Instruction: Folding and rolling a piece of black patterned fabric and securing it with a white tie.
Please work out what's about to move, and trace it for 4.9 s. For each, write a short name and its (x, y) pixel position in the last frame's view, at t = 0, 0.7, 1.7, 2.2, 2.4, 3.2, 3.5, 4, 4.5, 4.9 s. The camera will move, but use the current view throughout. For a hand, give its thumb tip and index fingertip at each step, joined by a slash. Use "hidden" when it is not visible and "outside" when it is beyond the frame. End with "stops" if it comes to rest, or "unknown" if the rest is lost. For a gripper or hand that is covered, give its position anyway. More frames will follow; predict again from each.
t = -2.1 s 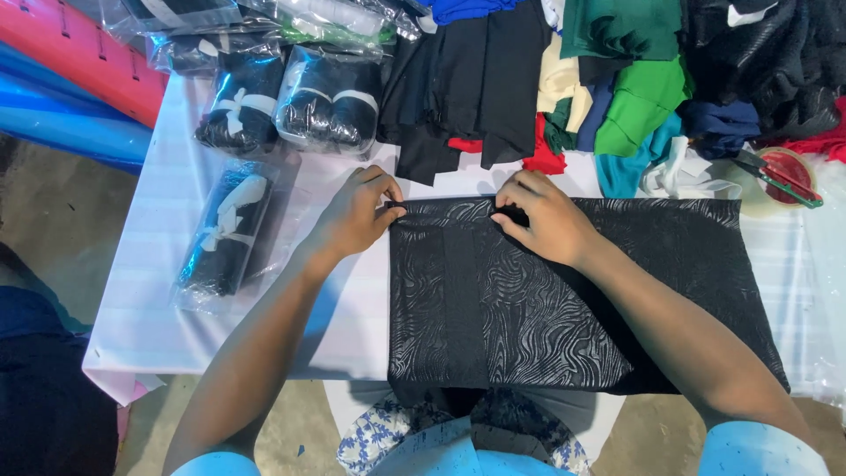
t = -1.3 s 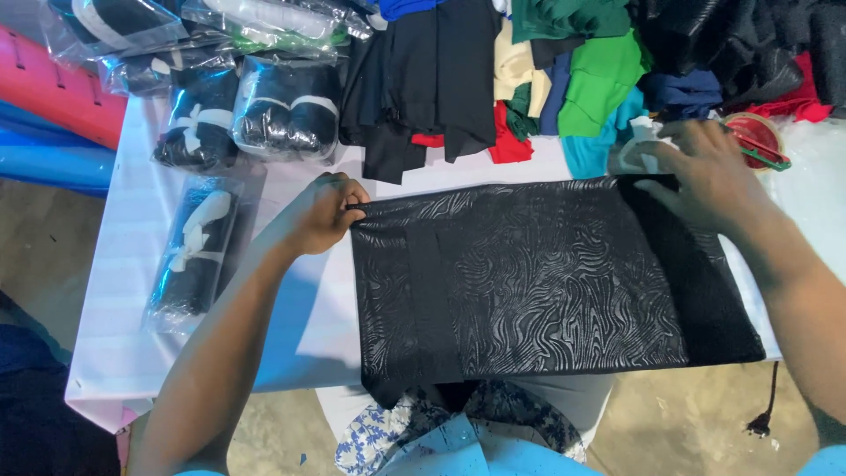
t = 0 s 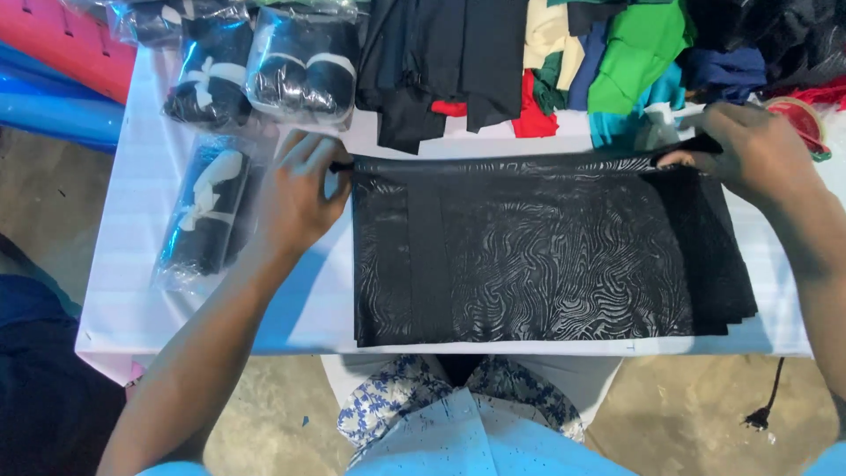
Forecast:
black patterned fabric: (545, 251) (538, 272) (545, 280) (548, 281) (544, 282) (544, 282) (544, 282) (528, 284) (534, 287) (499, 266)
left hand: (340, 171)/(340, 169) (353, 305)/(353, 305) (352, 342)/(349, 321) (423, 290)/(419, 227) (425, 292)/(409, 223) (417, 312)/(435, 269) (380, 318)/(342, 279) (380, 293)/(341, 275) (389, 292)/(366, 272) (323, 260)/(294, 215)
right hand: (667, 166)/(685, 128) (726, 283)/(704, 267) (726, 350)/(700, 324) (530, 292)/(540, 226) (546, 288)/(565, 216) (586, 285)/(610, 203) (463, 262)/(425, 220) (435, 256)/(340, 233) (422, 258)/(329, 231) (388, 230)/(332, 193)

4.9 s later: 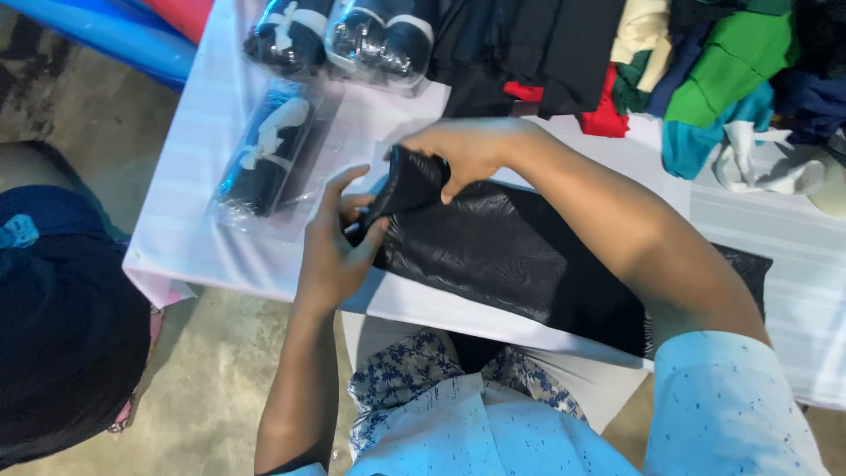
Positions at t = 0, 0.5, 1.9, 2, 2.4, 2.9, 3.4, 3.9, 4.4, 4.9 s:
black patterned fabric: (549, 258) (532, 247) (588, 279) (587, 277) (589, 276) (586, 282) (589, 278) (581, 281) (567, 264) (555, 238)
left hand: (380, 219)/(361, 169) (389, 246)/(329, 193) (492, 301)/(508, 290) (488, 305)/(510, 295) (479, 306)/(494, 264) (489, 333)/(491, 270) (446, 259)/(428, 230) (461, 252)/(440, 208) (453, 251)/(433, 217) (457, 249)/(381, 190)
right hand: (442, 203)/(392, 157) (400, 168)/(385, 163) (485, 175)/(471, 153) (490, 177)/(471, 154) (499, 181)/(472, 166) (490, 243)/(445, 191) (507, 190)/(465, 163) (486, 187)/(459, 194) (485, 164)/(456, 167) (478, 141)/(464, 142)

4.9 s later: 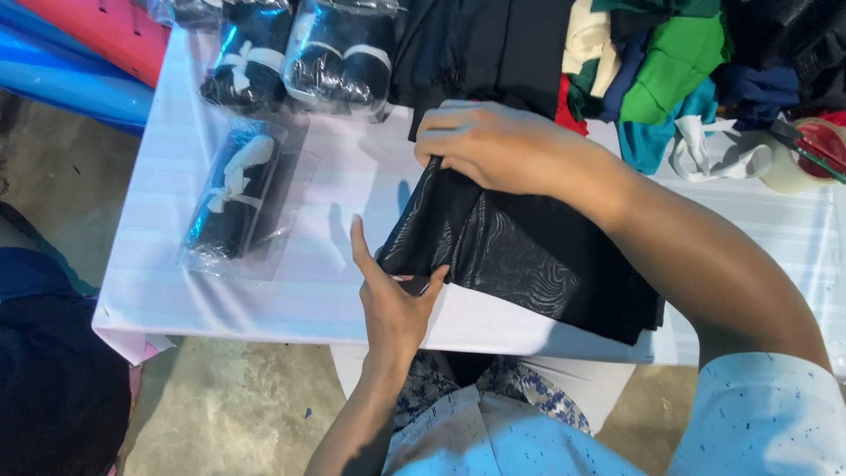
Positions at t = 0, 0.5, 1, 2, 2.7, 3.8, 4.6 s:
black patterned fabric: (529, 249) (554, 252) (566, 250) (570, 248) (569, 253) (565, 258) (562, 253)
left hand: (436, 267)/(354, 218) (466, 274)/(454, 242) (460, 280)/(485, 267) (536, 165)/(548, 164) (534, 171)/(540, 167) (500, 312)/(467, 221) (452, 285)/(464, 259)
right hand: (444, 161)/(430, 164) (522, 179)/(516, 187) (573, 201)/(564, 195) (544, 263)/(530, 238) (545, 293)/(559, 234) (562, 258)/(538, 198) (585, 188)/(549, 170)

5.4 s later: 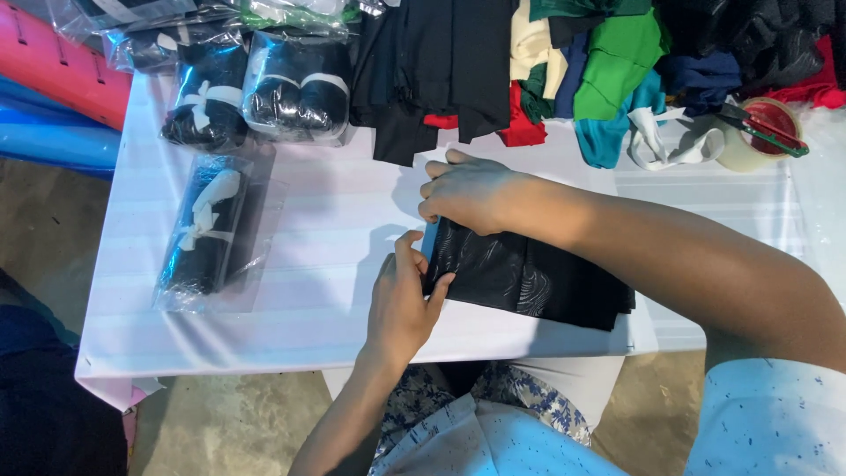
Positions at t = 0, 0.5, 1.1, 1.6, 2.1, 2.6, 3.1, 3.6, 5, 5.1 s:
black patterned fabric: (526, 271) (486, 266) (484, 256) (482, 258) (487, 253) (490, 250) (487, 246) (489, 264) (489, 251) (489, 251)
left hand: (446, 277)/(420, 236) (397, 215)/(396, 172) (439, 231)/(412, 171) (445, 254)/(398, 172) (459, 251)/(422, 163) (456, 235)/(425, 128) (456, 223)/(405, 126) (455, 251)/(470, 201) (446, 231)/(446, 195) (449, 243)/(448, 186)
right hand: (479, 219)/(445, 221) (459, 186)/(457, 173) (504, 237)/(517, 160) (509, 241)/(532, 205) (516, 233)/(529, 188) (517, 228)/(534, 168) (514, 223)/(547, 141) (517, 233)/(514, 205) (527, 219)/(523, 181) (525, 231)/(524, 179)

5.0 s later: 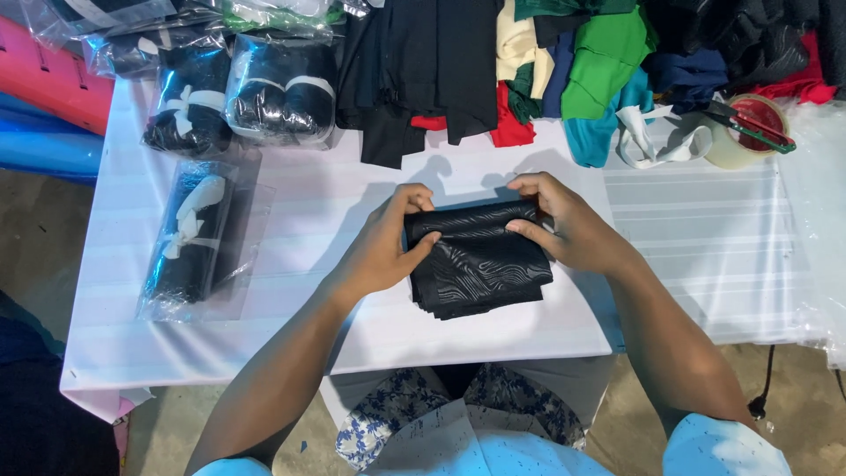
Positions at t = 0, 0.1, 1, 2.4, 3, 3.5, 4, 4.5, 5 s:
black patterned fabric: (477, 257) (477, 257) (485, 271) (492, 290) (494, 295) (483, 247) (477, 232) (447, 182) (441, 184)
white fabric tie: (657, 140) (657, 140) (657, 140) (657, 140) (657, 140) (657, 140) (657, 140) (642, 136) (601, 136)
left hand: (433, 237)/(432, 201) (436, 249)/(434, 192) (437, 275)/(463, 245) (469, 336)/(476, 307) (477, 319)/(478, 277) (456, 272)/(464, 219) (498, 262)/(503, 232) (471, 202)/(464, 195) (467, 213)/(456, 187)
right hand: (514, 223)/(510, 185) (512, 235)/(511, 183) (531, 263)/(514, 236) (521, 315)/(521, 287) (518, 317)/(496, 271) (512, 266)/(521, 233) (520, 232)/(502, 196) (620, 153)/(633, 148) (600, 126)/(605, 119)

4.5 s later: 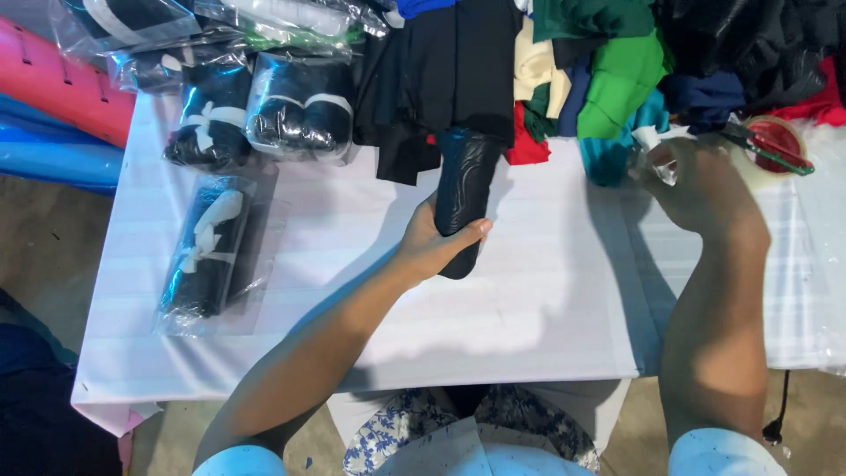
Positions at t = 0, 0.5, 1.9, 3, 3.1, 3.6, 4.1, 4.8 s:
black patterned fabric: (464, 201) (457, 202) (512, 230) (506, 226) (503, 216) (483, 209) (493, 222) (491, 239)
white fabric tie: (657, 156) (617, 156) (570, 200) (454, 161) (431, 174) (446, 173) (482, 199) (482, 214)
left hand: (489, 221)/(481, 214) (483, 232)/(472, 206) (504, 272)/(472, 162) (489, 214)/(468, 163) (471, 207)/(462, 164) (460, 206)/(481, 169) (493, 242)/(504, 197) (490, 259)/(481, 212)
right hand: (635, 172)/(647, 167) (616, 145)/(620, 139) (509, 216)/(547, 167) (509, 205)/(513, 183) (496, 216)/(491, 206) (489, 280)/(483, 268) (507, 214)/(520, 208) (495, 224)/(505, 217)

